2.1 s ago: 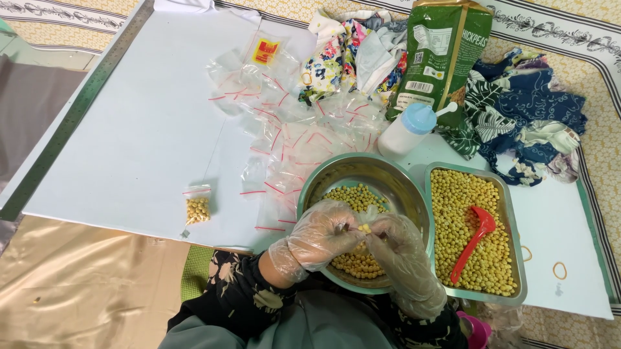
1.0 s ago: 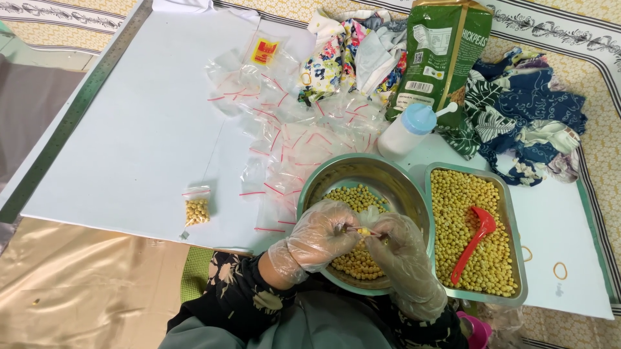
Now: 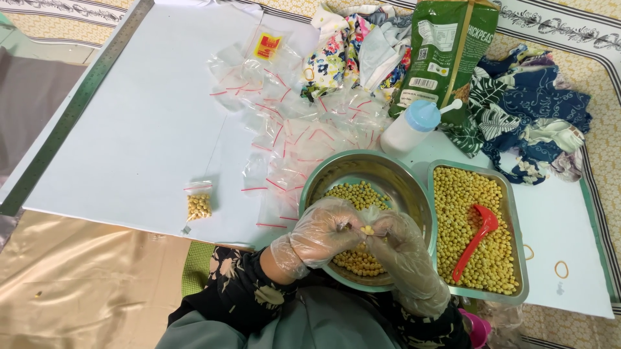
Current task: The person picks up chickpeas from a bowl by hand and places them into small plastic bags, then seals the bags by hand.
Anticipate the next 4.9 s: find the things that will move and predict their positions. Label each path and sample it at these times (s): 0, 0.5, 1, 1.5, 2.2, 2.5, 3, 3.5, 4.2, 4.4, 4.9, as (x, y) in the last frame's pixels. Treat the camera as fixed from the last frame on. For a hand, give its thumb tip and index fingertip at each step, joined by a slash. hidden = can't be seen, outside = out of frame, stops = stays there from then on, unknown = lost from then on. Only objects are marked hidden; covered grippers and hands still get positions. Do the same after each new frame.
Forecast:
right hand: (365, 242)/(369, 242) (368, 241)/(372, 243) (369, 241)/(369, 243) (372, 239)/(371, 232) (370, 240)/(373, 240) (371, 233)/(370, 231) (386, 229)/(382, 221) (387, 231)/(389, 216) (378, 235)/(378, 232) (376, 235)/(378, 234) (375, 239)/(372, 232)

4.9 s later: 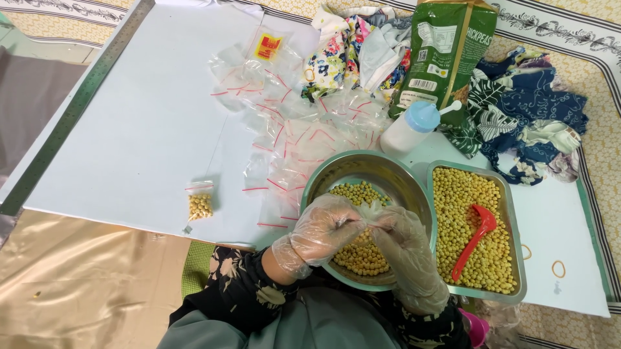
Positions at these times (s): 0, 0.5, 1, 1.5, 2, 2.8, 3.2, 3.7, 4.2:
small zip bag of chickpeas: (366, 233) (366, 233) (364, 233) (363, 234) (362, 235) (378, 238) (383, 236) (375, 245) (373, 249)
left hand: (360, 228)/(355, 227) (361, 230)/(353, 231) (359, 228)/(352, 230) (358, 227)/(350, 228) (357, 226)/(349, 227) (380, 253)/(390, 228) (369, 238)/(388, 232) (369, 235)/(366, 237) (367, 236)/(367, 237)
right hand: (373, 238)/(371, 231) (373, 239)/(371, 235) (374, 236)/(376, 235) (375, 235)/(376, 237) (373, 234)/(377, 242) (377, 241)/(372, 232) (374, 239)/(388, 219) (382, 235)/(379, 239) (376, 239)/(376, 235)

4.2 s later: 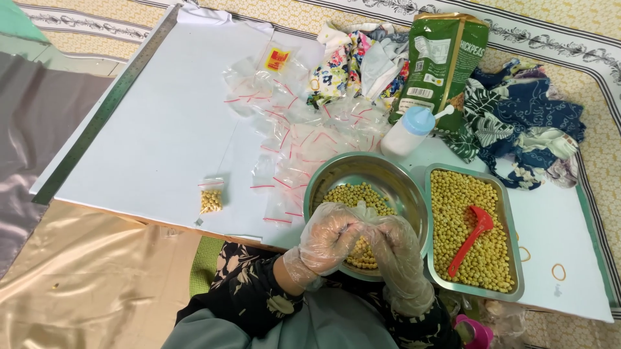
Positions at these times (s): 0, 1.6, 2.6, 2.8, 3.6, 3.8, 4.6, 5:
small zip bag of chickpeas: (361, 238) (308, 257) (216, 203) (223, 205) (215, 208) stops
left hand: (357, 228)/(357, 229) (292, 249)/(295, 250) (217, 214)/(208, 195) (226, 219)/(211, 191) (273, 260)/(273, 230) (295, 265)/(298, 238) (293, 220)/(299, 198) (285, 212)/(281, 202)
right hand: (368, 234)/(368, 230) (315, 261)/(315, 257) (236, 204)/(242, 186) (231, 207)/(234, 186) (269, 272)/(269, 253) (316, 272)/(314, 252) (345, 268)/(335, 242) (331, 227)/(320, 211)

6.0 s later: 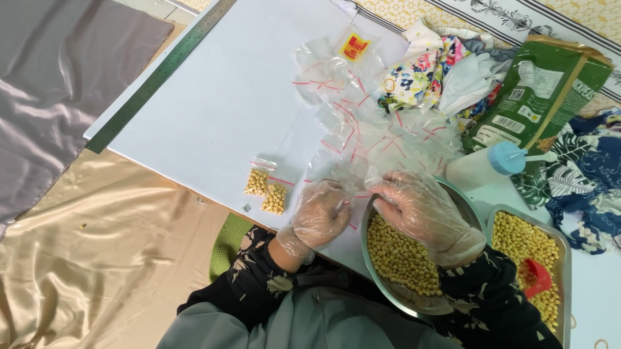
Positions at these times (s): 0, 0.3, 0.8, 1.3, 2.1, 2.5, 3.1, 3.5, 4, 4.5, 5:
small clear zip bag with red strip: (362, 192) (383, 196) (466, 187) (471, 188) (468, 201) (469, 204) (463, 202) (462, 205) (458, 207) (457, 209) (455, 216)
left hand: (350, 205)/(345, 206) (376, 213)/(375, 216) (458, 208)/(460, 173) (464, 202)/(489, 165) (462, 213)/(474, 178) (453, 215)/(471, 179) (454, 223)/(470, 177) (459, 217)/(460, 191) (462, 215)/(461, 204) (463, 216)/(458, 209) (464, 230)/(466, 214)
right hand: (377, 202)/(377, 197) (393, 212)/(389, 189) (468, 193)/(469, 198) (465, 200)/(461, 195) (472, 190)/(462, 196) (480, 188)/(470, 199) (475, 190)/(467, 204) (476, 193)/(469, 208) (465, 196)/(457, 208) (464, 200)/(460, 204) (434, 240)/(438, 217)

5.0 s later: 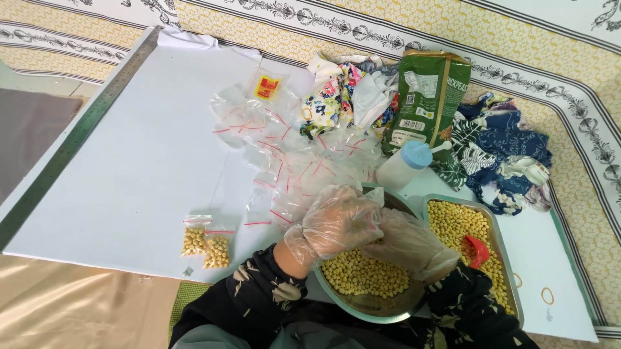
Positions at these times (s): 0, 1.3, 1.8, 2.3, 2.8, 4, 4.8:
small clear zip bag with red strip: (369, 219) (367, 231) (367, 234) (369, 236) (368, 236) (375, 239) (375, 245)
left hand: (375, 230)/(374, 215) (384, 247)/(380, 220) (381, 249)/(373, 228) (380, 255)/(376, 237) (379, 252)/(379, 232) (375, 253)/(385, 230) (383, 262)/(391, 234)
right hand: (363, 245)/(363, 224) (380, 235)/(373, 231) (384, 243)/(373, 234) (378, 242)/(378, 245) (386, 244)/(381, 244) (393, 273)/(396, 275) (394, 245)/(383, 238)

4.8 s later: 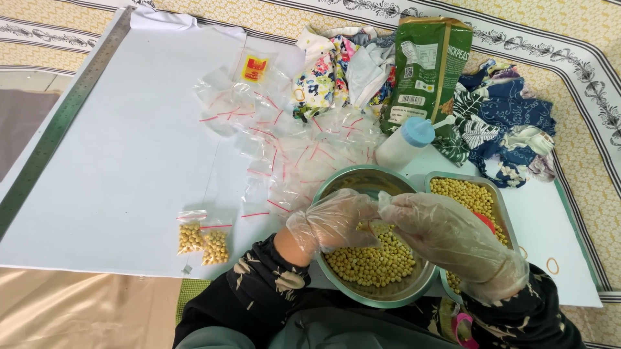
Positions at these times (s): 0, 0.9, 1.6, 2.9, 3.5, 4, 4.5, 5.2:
small clear zip bag with red strip: (369, 228) (371, 228) (373, 230) (375, 232) (378, 236) (381, 236) (376, 235) (375, 239)
left hand: (378, 245)/(385, 216) (372, 242)/(378, 218) (378, 246)/(380, 221) (371, 245)/(379, 223) (382, 249)/(386, 224) (377, 249)/(390, 223) (376, 250)/(377, 230) (370, 253)/(370, 233)
right hand: (390, 229)/(378, 222) (395, 267)/(385, 263) (391, 232)/(373, 226) (405, 252)/(400, 248) (392, 232)/(375, 228) (393, 255)/(399, 251) (378, 274)/(376, 267) (387, 244)/(382, 235)

